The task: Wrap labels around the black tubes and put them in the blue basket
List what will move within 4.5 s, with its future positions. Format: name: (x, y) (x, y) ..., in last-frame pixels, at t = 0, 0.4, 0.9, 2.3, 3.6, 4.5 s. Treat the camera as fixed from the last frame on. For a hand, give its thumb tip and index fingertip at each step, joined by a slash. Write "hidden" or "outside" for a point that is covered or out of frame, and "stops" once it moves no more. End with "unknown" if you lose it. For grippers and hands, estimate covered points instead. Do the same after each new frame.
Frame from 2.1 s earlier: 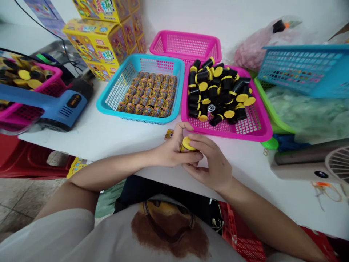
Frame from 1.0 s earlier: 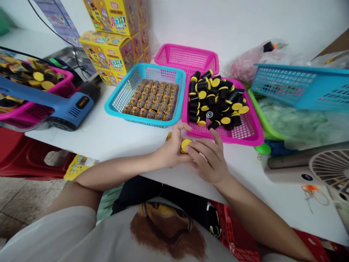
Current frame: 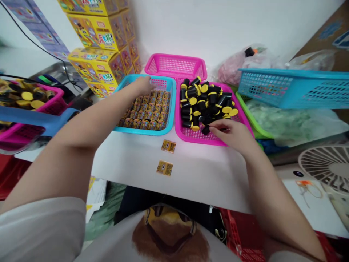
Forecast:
black tube with yellow cap: (206, 130) (196, 126) (201, 131) (192, 154) (179, 153) (184, 155)
yellow printed label sleeve: (165, 168) (168, 169) hidden hidden (177, 157) (179, 156)
left hand: (161, 85)/(157, 80) (170, 187)/(171, 169) (157, 174)/(168, 169) unknown
right hand: (208, 128)/(207, 126) (192, 132)/(193, 124) (195, 138)/(205, 122) (194, 157)/(193, 147) (179, 166)/(178, 152) (184, 164)/(182, 154)

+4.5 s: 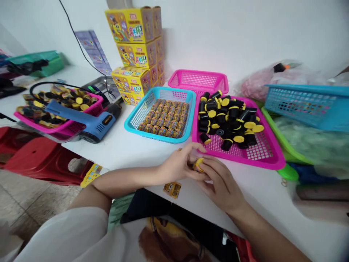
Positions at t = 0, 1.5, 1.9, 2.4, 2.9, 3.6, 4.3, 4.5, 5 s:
black tube with yellow cap: hidden hidden (244, 138) (241, 140) (227, 156) (216, 161) (222, 155) (218, 159) (208, 160)
yellow printed label sleeve: (172, 189) (172, 189) (171, 191) (177, 181) (202, 156) (199, 161) (196, 156) (197, 159) (192, 158)
left hand: (212, 181)/(204, 154) (176, 96)/(174, 92) (167, 209)/(175, 201) (169, 180)/(176, 184) (205, 155)/(195, 166) (201, 165)/(208, 158) (202, 157)/(194, 161) (201, 158)/(193, 166) (203, 170)/(210, 150)

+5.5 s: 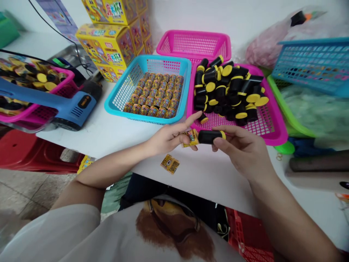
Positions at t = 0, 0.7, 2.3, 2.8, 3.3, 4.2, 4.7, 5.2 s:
black tube with yellow cap: (211, 137) (204, 144) hidden hidden (190, 146) (187, 135) hidden hidden
black tube with yellow cap: (202, 119) (202, 119) (202, 119) (202, 119) (202, 119) (202, 119) (202, 119) (208, 113)
yellow printed label sleeve: (190, 138) (192, 145) hidden hidden hidden (178, 137) hidden hidden
yellow printed label sleeve: (170, 164) (170, 164) (170, 164) (170, 164) (170, 164) (170, 164) (170, 164) (167, 172)
left hand: (194, 141)/(206, 114) (191, 152)/(206, 125) unknown
right hand: (210, 140)/(210, 130) (203, 145)/(201, 139) unknown

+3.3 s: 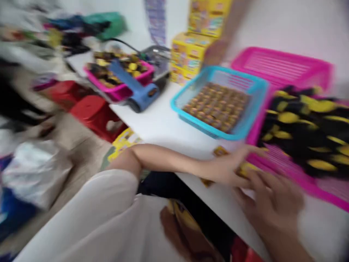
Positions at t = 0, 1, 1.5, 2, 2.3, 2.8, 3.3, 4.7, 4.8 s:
black tube with yellow cap: (248, 171) (266, 161) hidden hidden hidden hidden hidden hidden hidden
black tube with yellow cap: (281, 148) (281, 148) (281, 148) (282, 145) outside outside (337, 175) outside (344, 182)
yellow printed label sleeve: (215, 179) (215, 179) (215, 179) (207, 184) (202, 186) (203, 188) (205, 185) (253, 165) (251, 165)
left hand: (261, 187)/(267, 161) (277, 178)/(275, 160) (220, 85)/(214, 80) (214, 199)/(222, 182) (189, 197)/(200, 195) (209, 166)/(217, 174) (199, 201)/(211, 202) (254, 173)/(271, 149) (254, 173)/(269, 154)
right hand: (228, 185)/(230, 171) (256, 180)/(284, 180) (299, 163)/(294, 156) (267, 147)/(259, 140) (308, 164)/(299, 154) (302, 176)/(298, 165) (290, 177)/(277, 167) (306, 188)/(321, 174) (302, 187)/(315, 174)

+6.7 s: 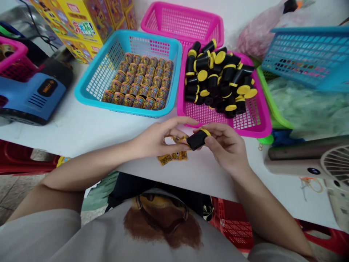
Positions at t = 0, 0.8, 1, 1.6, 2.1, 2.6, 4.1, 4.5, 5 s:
black tube with yellow cap: (198, 139) (184, 142) (185, 140) (181, 138) (184, 137) (182, 149) hidden hidden hidden
black tube with yellow cap: (250, 94) (250, 94) (250, 94) (250, 94) (250, 94) (250, 94) (250, 94) (250, 91) (257, 86)
yellow printed label sleeve: (164, 159) (164, 159) (164, 159) (164, 159) (164, 159) (164, 159) (164, 159) (164, 159) (157, 165)
left hand: (188, 151)/(197, 124) (189, 154)/(200, 125) (191, 152)/(200, 121) (190, 151)/(195, 116) (197, 153)/(184, 109) (198, 169)/(194, 136) (177, 56)/(172, 56) (177, 48)/(185, 39) (150, 185)/(160, 178)
right hand: (205, 139)/(203, 129) (182, 150)/(190, 139) (184, 147)/(192, 133) (189, 148)/(192, 132) (179, 154)/(192, 136) (182, 159)/(179, 149) (226, 115)/(222, 114) (239, 94)/(248, 77) (248, 91)/(247, 79)

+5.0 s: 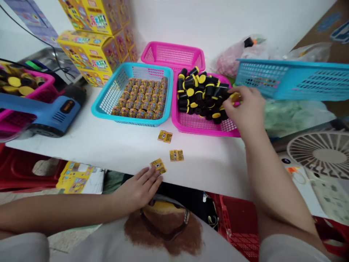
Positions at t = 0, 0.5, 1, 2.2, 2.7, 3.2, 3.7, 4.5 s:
black tube with yellow cap: (231, 98) (205, 124) (196, 133) (182, 138) (180, 142) (176, 147) (165, 118) hidden
yellow printed label sleeve: (158, 167) (166, 146) (179, 138) (176, 139) (177, 146) hidden hidden hidden
left hand: (152, 185)/(161, 179) (168, 147)/(171, 150) (176, 142)/(180, 128) (184, 149)/(172, 123) (190, 156)/(186, 134) (187, 158)/(182, 135) (175, 124)/(170, 117) (170, 66)/(167, 68)
right hand: (226, 102)/(224, 94) (207, 131)/(206, 124) (203, 138)/(202, 127) (188, 144)/(191, 135) (179, 157)/(182, 139) (175, 162)/(171, 153) (195, 129)/(198, 115) (215, 114)/(219, 110)

